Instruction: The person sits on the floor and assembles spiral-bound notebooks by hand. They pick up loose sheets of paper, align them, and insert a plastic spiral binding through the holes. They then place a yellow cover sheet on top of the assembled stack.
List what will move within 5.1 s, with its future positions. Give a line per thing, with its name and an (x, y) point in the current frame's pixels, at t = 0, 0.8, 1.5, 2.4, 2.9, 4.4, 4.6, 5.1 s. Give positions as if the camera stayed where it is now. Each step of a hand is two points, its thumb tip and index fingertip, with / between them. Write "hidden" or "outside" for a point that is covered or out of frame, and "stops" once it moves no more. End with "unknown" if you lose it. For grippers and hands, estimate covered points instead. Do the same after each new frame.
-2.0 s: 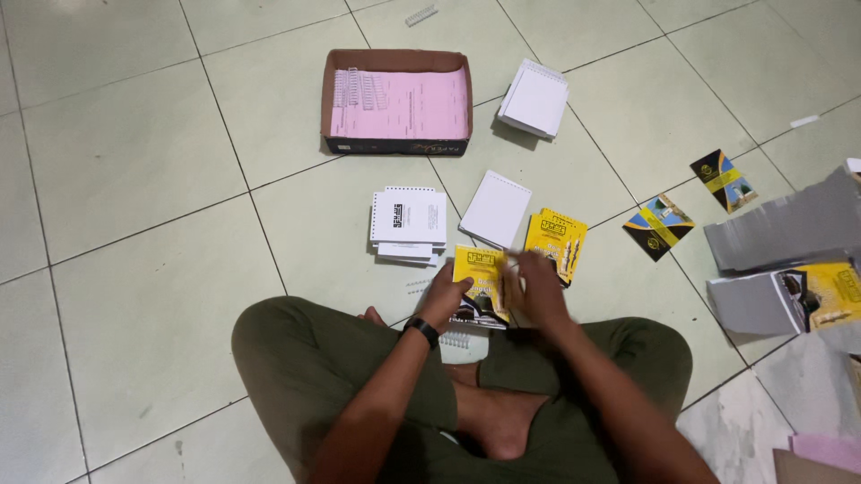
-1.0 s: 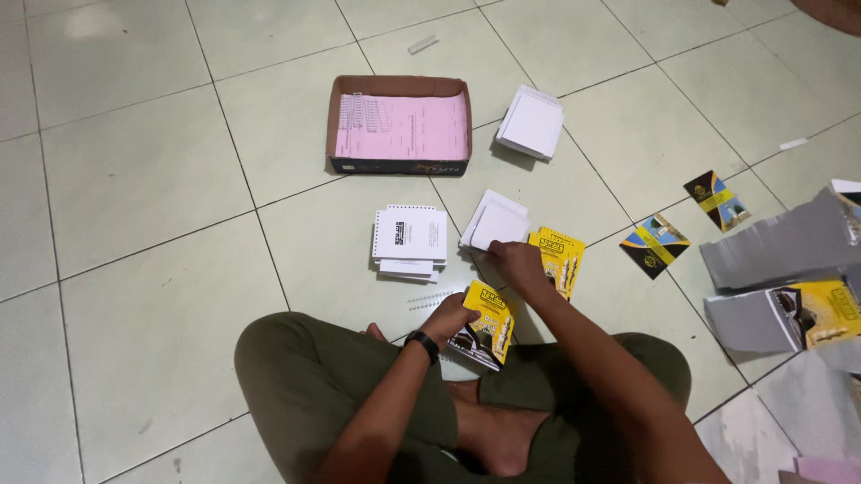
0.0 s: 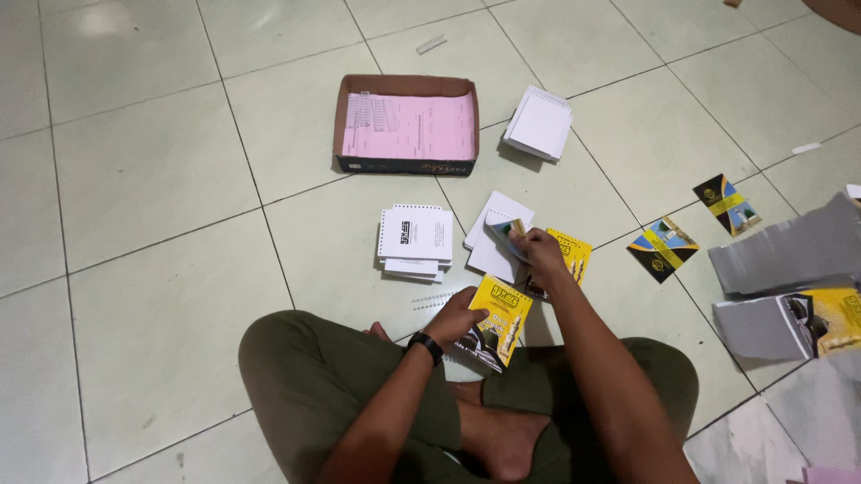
punched notepad with yellow cover: (495, 323) (508, 288) (509, 279) (516, 281) (513, 278) (409, 233) (410, 248) (430, 257)
white-backed printed cover sheet: (510, 238) (563, 185) (521, 273) (519, 285) (516, 283) (412, 236) (412, 249) (433, 260)
white spiral binding: (463, 358) (463, 358) (463, 358) (463, 358) (463, 358) (503, 318) (503, 313) (504, 301)
left hand: (490, 317)/(491, 303) (504, 277)/(504, 240) (500, 271)/(494, 253) (499, 286)/(502, 270) (501, 287)/(496, 266) (406, 244)/(391, 241) (406, 255)/(393, 254) (420, 268)/(406, 253)
right hand: (507, 233)/(519, 242) (572, 185)/(565, 188) (524, 294)/(567, 258) (522, 299)/(528, 290) (516, 299)/(522, 296) (498, 314)/(499, 297) (492, 325)/(510, 289) (503, 312)/(514, 294)

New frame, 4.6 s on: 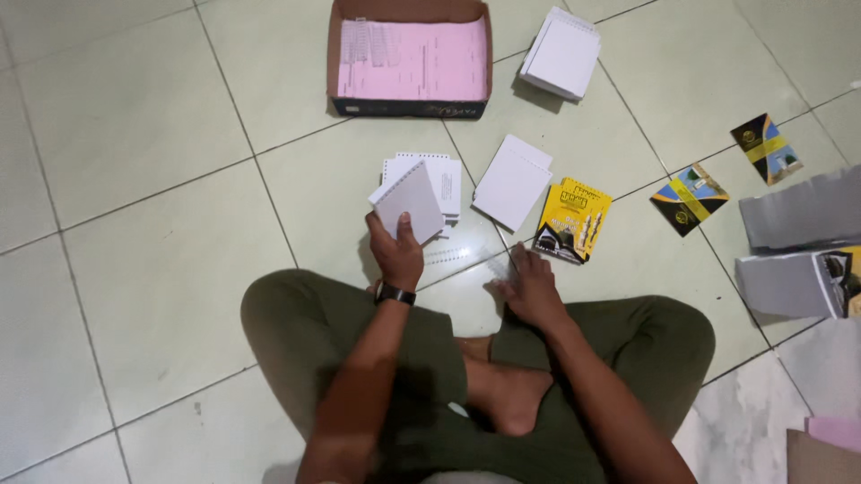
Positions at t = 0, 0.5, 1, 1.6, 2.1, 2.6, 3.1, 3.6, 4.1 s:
punched notepad with yellow cover: (409, 204) (431, 214) (476, 249) (497, 274) (492, 282) (495, 286) (499, 298) stops
white-backed printed cover sheet: (410, 207) (434, 216) (476, 249) (497, 274) (492, 282) (495, 286) (499, 298) stops
white spiral binding: (510, 268) (511, 255) (541, 242) (544, 243) (516, 243) (526, 251) (534, 276) (536, 286) (530, 275)
left hand: (404, 213)/(390, 211) (420, 226)/(405, 210) (479, 242)/(450, 212) (506, 262)/(490, 232) (505, 269)/(491, 239) (504, 273)/(502, 246) (513, 287)/(510, 253) (495, 295)/(503, 264) (491, 291)/(499, 259)
right hand: (497, 284)/(517, 246) (509, 269)/(522, 250) (551, 254)/(544, 237) (562, 253)/(544, 240) (525, 249)/(532, 226) (522, 250)/(533, 235) (518, 261)/(518, 253) stops

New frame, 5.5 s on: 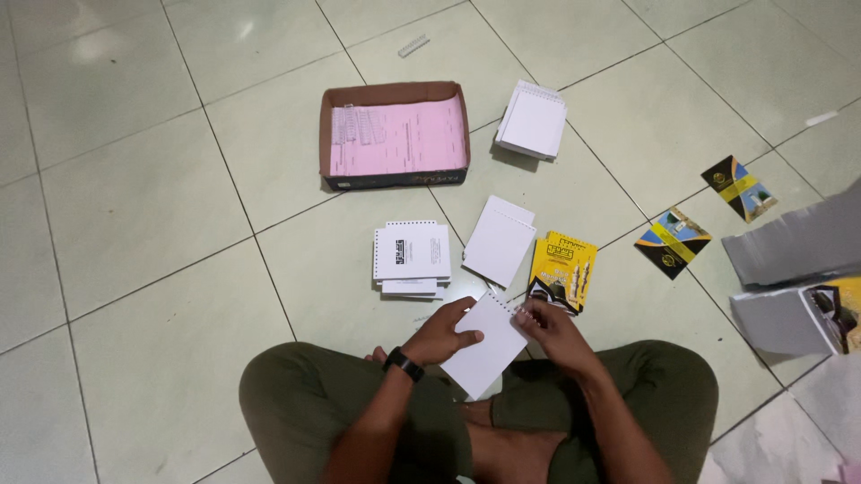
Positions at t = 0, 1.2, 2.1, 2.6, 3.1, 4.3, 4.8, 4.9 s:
punched notepad with yellow cover: (483, 344) (489, 342) (496, 359) (495, 365) (492, 363) (488, 346) stops
white-backed printed cover sheet: (483, 344) (489, 342) (496, 359) (495, 365) (492, 363) (488, 346) stops
white spiral binding: (503, 304) (505, 298) (521, 316) (520, 321) (518, 321) (510, 303) stops
left hand: (485, 335)/(472, 300) (492, 333)/(491, 311) (510, 349)/(496, 309) (503, 354)/(492, 315) (486, 353)/(488, 323) (505, 338)/(493, 301) (488, 331)/(488, 311) (491, 332)/(491, 313)

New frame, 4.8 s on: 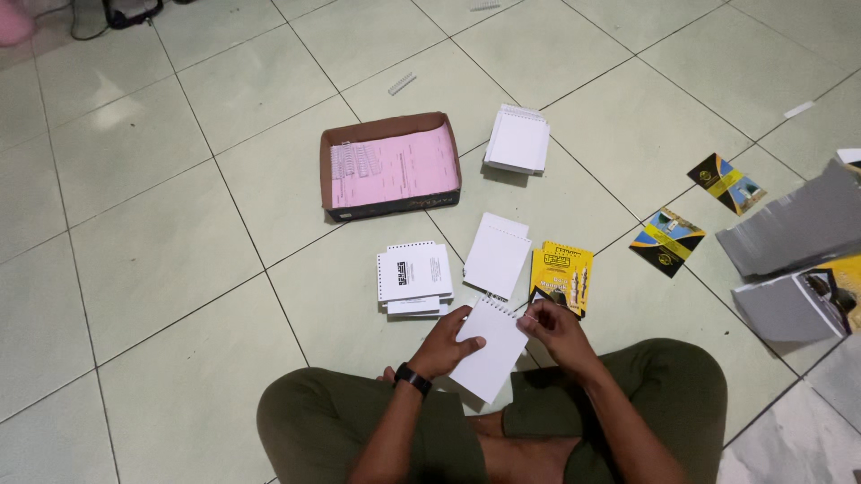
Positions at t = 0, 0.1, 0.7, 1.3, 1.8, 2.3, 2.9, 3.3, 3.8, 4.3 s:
punched notepad with yellow cover: (488, 350) (488, 350) (498, 361) (497, 364) (495, 359) (495, 365) (506, 298) (525, 297) (512, 271) (519, 119)
white-backed printed cover sheet: (488, 350) (488, 350) (498, 361) (497, 364) (495, 359) (495, 365) (507, 301) (525, 301) (512, 271) (519, 119)
white spiral binding: (503, 309) (501, 309) (516, 320) (518, 324) (513, 321) (513, 321) (511, 274) (527, 287) (515, 244) (523, 91)
left hand: (486, 339)/(485, 320) (489, 339)/(488, 322) (508, 349)/(494, 313) (510, 356)/(497, 320) (497, 351)/(495, 331) (503, 354)/(491, 321) (498, 304)/(491, 282) (507, 298)/(503, 271) (500, 280)/(487, 258) (514, 132)/(498, 110)
right hand: (519, 319)/(524, 321) (516, 322)/(523, 321) (511, 327)/(517, 320) (510, 336)/(515, 327) (515, 340)/(521, 328) (503, 324)/(505, 321) (511, 323)/(515, 301) (524, 320)/(530, 308) (516, 293)/(530, 279) (520, 134)/(542, 125)

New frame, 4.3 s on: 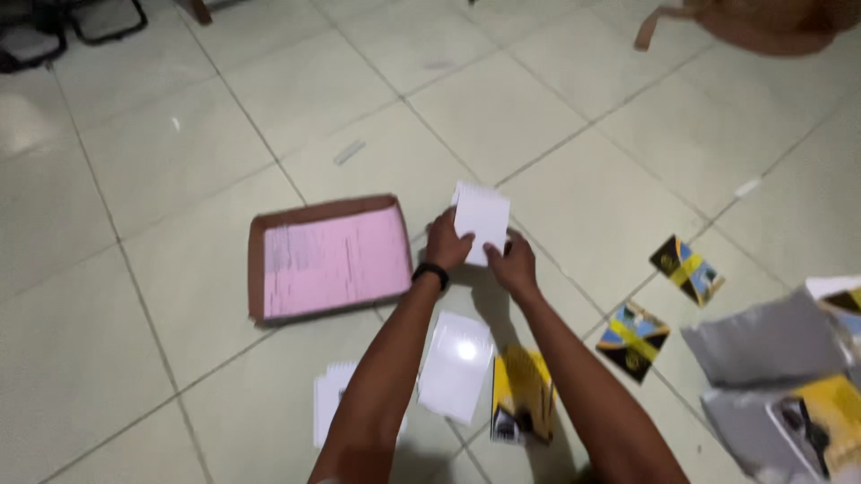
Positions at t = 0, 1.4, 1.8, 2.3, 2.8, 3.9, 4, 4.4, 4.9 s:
punched notepad with yellow cover: (480, 225) (486, 263) (484, 266) (484, 243) (479, 243) (485, 236) stops
white-backed printed cover sheet: (480, 225) hidden hidden (484, 243) (479, 243) (485, 236) stops
white spiral binding: (484, 192) (485, 257) (484, 260) hidden hidden hidden hidden hidden hidden
stack of white spiral-bound notebooks: (475, 230) (489, 241) (486, 244) (482, 243) (479, 247) (484, 241) stops
white punched pages with black logo: (336, 403) (336, 403) (336, 403) (336, 403) (336, 403) (336, 388) (341, 385) stops
left hand: (475, 233)/(457, 206) (469, 277)/(464, 209) (483, 277)/(460, 208) (489, 246)/(447, 217) (478, 235)/(456, 234) (334, 428)/(295, 397) (338, 423)/(301, 390) (341, 417)/(304, 382) (341, 416)/(298, 375)
right hand: (481, 244)/(505, 229) (477, 287)/(508, 232) (483, 287)/(496, 245) (478, 261)/(491, 247) (478, 243)/(489, 262) (362, 390)/(358, 353) (365, 390)/(357, 348) (357, 387)/(353, 350) (364, 385)/(352, 349)

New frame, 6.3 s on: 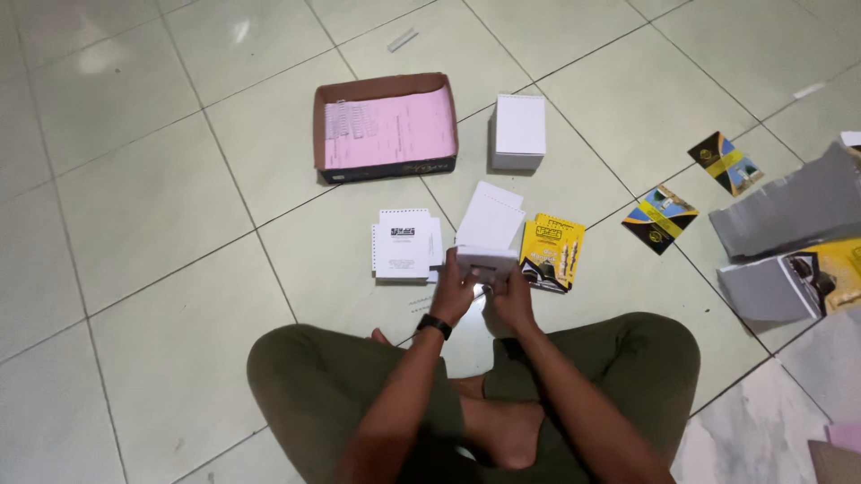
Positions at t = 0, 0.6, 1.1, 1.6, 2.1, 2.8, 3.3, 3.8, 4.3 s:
white punched pages with black logo: (486, 262) (484, 261) (475, 275) (454, 285) (450, 284) (429, 282) (382, 253) (388, 254) (395, 260)
yellow printed cover sheet: (550, 253) (550, 253) (550, 253) (547, 248) (546, 249) (452, 271) (397, 241) (406, 244) (412, 248)
left hand: (478, 271)/(467, 249) (471, 273)/(456, 243) (473, 268)/(465, 255) (455, 276)/(449, 265) (453, 275)/(448, 266) (436, 271)/(434, 261) (380, 245)/(372, 237) (387, 244)/(378, 234) (395, 249)/(388, 239)
right hand: (494, 280)/(498, 268) (499, 279)/(502, 274) (487, 293)/(505, 256) (546, 282)/(535, 269) (531, 285)/(541, 286) (447, 318)/(445, 286) (472, 259)/(472, 235) (479, 250)/(479, 248) (477, 232)/(499, 241)

